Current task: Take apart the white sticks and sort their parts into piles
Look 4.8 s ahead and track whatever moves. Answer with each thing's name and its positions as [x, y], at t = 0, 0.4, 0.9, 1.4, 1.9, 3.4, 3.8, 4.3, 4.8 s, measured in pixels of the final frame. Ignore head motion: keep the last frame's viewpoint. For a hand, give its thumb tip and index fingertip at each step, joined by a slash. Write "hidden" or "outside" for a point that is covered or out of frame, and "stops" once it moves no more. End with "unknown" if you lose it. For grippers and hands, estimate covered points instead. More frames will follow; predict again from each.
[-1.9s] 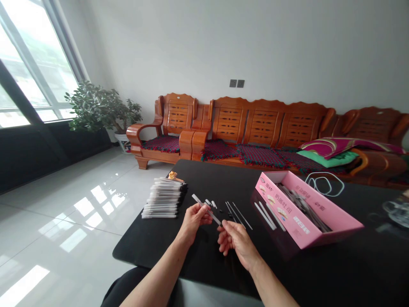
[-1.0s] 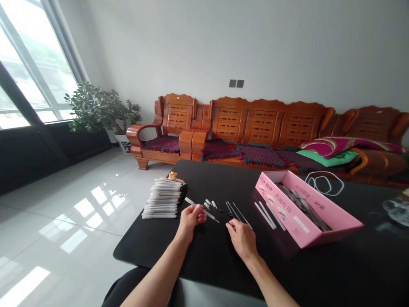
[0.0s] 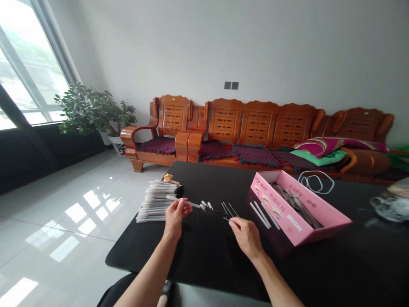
white translucent pen barrel: [185, 202] [191, 206] [208, 218] [209, 222] [216, 229] [260, 217] [261, 218] hidden hidden
thin pen refill: [229, 221] [235, 214] stops
small white pen cap: [170, 197] [178, 199] [197, 205] [202, 210] [208, 217] [196, 210] [198, 216] [197, 212] [196, 207]
left hand: [186, 199]/[187, 201] [193, 203]/[194, 204] [210, 214]/[212, 217] [202, 207]/[207, 210] [210, 213]/[213, 217] [200, 212]/[199, 207] [201, 219]/[203, 218] [200, 217]/[205, 212] [161, 220]/[164, 219]
right hand: [232, 221]/[229, 227] [245, 221]/[244, 229] [223, 226]/[221, 230] [217, 230]/[213, 235] [216, 225]/[211, 236] [258, 218]/[256, 216] [261, 220]/[255, 219] [258, 218]/[253, 213] [253, 216]/[248, 211]

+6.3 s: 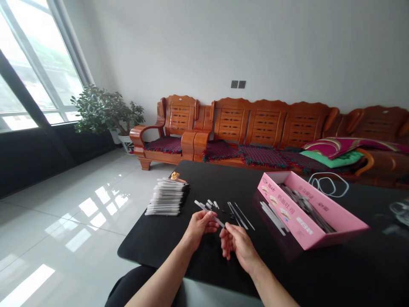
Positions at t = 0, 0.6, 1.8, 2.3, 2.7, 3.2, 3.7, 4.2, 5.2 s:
white translucent pen barrel: [211, 214] [211, 214] [210, 214] [204, 211] [203, 211] [206, 213] [196, 205] [216, 216] [219, 223]
thin pen refill: hidden hidden hidden hidden hidden [221, 226] [244, 215] stops
small white pen cap: [197, 203] [198, 202] [197, 202] [192, 201] [190, 202] [192, 202] [183, 199] [207, 203] [211, 213]
left hand: [212, 211]/[216, 216] [213, 211]/[215, 216] [212, 211]/[215, 216] [208, 207]/[209, 212] [206, 207]/[207, 212] [207, 208]/[209, 213] [200, 202]/[202, 205] [222, 218]/[225, 221] [212, 207]/[215, 211]
right hand: [227, 221]/[221, 235] [226, 224]/[223, 233] [227, 222]/[222, 233] [226, 225]/[225, 234] [229, 219]/[230, 220] [224, 227]/[222, 234] [257, 222]/[255, 230] [228, 223]/[222, 232] [221, 226]/[220, 236]

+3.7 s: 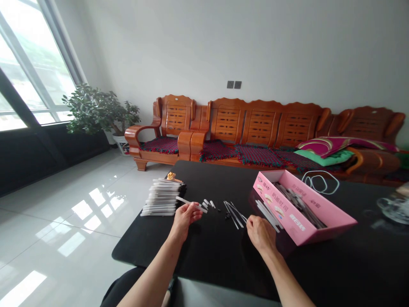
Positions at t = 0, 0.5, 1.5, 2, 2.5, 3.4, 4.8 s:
white translucent pen barrel: [192, 205] [212, 215] [215, 222] [247, 216] [262, 217] hidden hidden
white translucent pen barrel: hidden hidden hidden hidden [157, 214] hidden [205, 217]
small white pen cap: [179, 199] [202, 202] [206, 212] [194, 205] [199, 213] [197, 207] [197, 207]
left hand: [196, 202]/[198, 204] [217, 217]/[221, 220] [207, 207]/[211, 210] [198, 202]/[198, 203] [200, 210]/[199, 210] [174, 210]/[177, 210] [215, 225]/[221, 225]
right hand: [252, 220]/[250, 228] [224, 222]/[218, 231] [216, 224]/[215, 235] [248, 214]/[244, 212] [262, 214]/[260, 213] [253, 213]/[251, 210] [220, 223]/[216, 233]

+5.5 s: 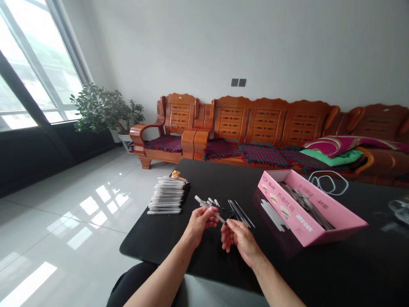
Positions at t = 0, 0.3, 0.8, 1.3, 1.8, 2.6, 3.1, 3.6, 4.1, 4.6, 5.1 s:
white translucent pen barrel: [212, 211] [212, 211] [211, 211] [211, 211] [211, 211] [207, 208] [203, 207] [207, 210] [192, 199] [218, 216] [226, 234]
thin pen refill: hidden hidden hidden hidden hidden hidden hidden [223, 222] [245, 208] [245, 213] [245, 213]
small white pen cap: [198, 199] [198, 198] [197, 197] [197, 198] [197, 197] [193, 196] [189, 198] [193, 199] [177, 193] [206, 200] [216, 216]
left hand: [213, 207]/[217, 210] [213, 207]/[217, 211] [212, 207]/[216, 210] [213, 207]/[216, 211] [212, 207]/[216, 211] [209, 204]/[211, 208] [207, 203]/[208, 207] [211, 206]/[213, 210] [196, 196]/[198, 197] [221, 215]/[223, 214] [215, 209]/[219, 212]
right hand: [229, 218]/[222, 230] [228, 220]/[223, 231] [227, 221]/[223, 231] [227, 220]/[223, 228] [226, 221]/[222, 229] [225, 223]/[225, 230] [235, 221]/[236, 228] [227, 220]/[224, 225] [254, 217]/[253, 225] [233, 219]/[227, 223] [226, 224]/[216, 233]

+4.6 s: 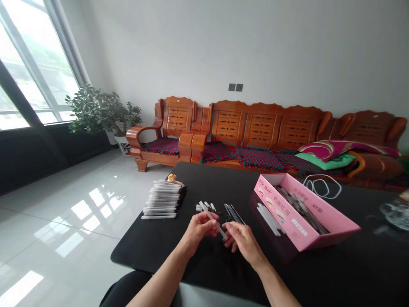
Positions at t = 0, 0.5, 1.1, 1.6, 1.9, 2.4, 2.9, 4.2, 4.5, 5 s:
white translucent pen barrel: [213, 221] [222, 240] [222, 228] [221, 229] [224, 229] [233, 225] [264, 220] hidden hidden hidden
small white pen cap: [202, 205] [212, 221] [212, 217] [211, 218] [194, 208] [212, 217] [205, 216] [199, 209] stops
small white pen cap: hidden hidden hidden hidden hidden hidden hidden [233, 219] [235, 218] [242, 217]
left hand: [217, 220]/[219, 218] [211, 213]/[215, 217] [211, 212]/[214, 216] [211, 212]/[214, 215] [194, 201]/[197, 203] [213, 216]/[215, 216] [208, 214]/[207, 213] [172, 204]/[175, 204] [169, 211]/[171, 209] [167, 218]/[169, 213]
right hand: [229, 224]/[223, 228] [222, 229]/[212, 238] [219, 226]/[217, 231] [219, 227]/[218, 239] [223, 230]/[222, 238] [232, 221]/[228, 224] [264, 217]/[262, 216] [237, 222]/[236, 230] [239, 221]/[239, 229] [245, 219]/[245, 227]

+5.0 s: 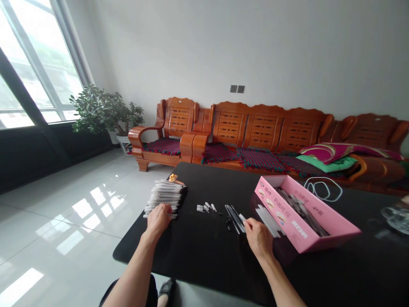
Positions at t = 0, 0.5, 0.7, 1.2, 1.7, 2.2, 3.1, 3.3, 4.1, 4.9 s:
white translucent pen: hidden [163, 216] [162, 216] [175, 216] [210, 217] [205, 213] [205, 212] stops
small white pen cap: [242, 218] [213, 217] [212, 213] [213, 212] hidden hidden hidden hidden hidden hidden
left hand: [168, 218]/[170, 213] [172, 221]/[176, 216] [173, 221]/[177, 216] [182, 218]/[187, 216] [214, 224]/[220, 222] [208, 210]/[213, 214] [206, 210]/[211, 215] stops
right hand: [245, 221]/[246, 228] [217, 219]/[218, 225] [215, 215]/[216, 220] [217, 234]/[214, 244] [225, 220]/[220, 233] [223, 219]/[216, 233] [219, 222]/[218, 231] [219, 223]/[218, 231] [221, 222]/[216, 233] [232, 222]/[231, 225]

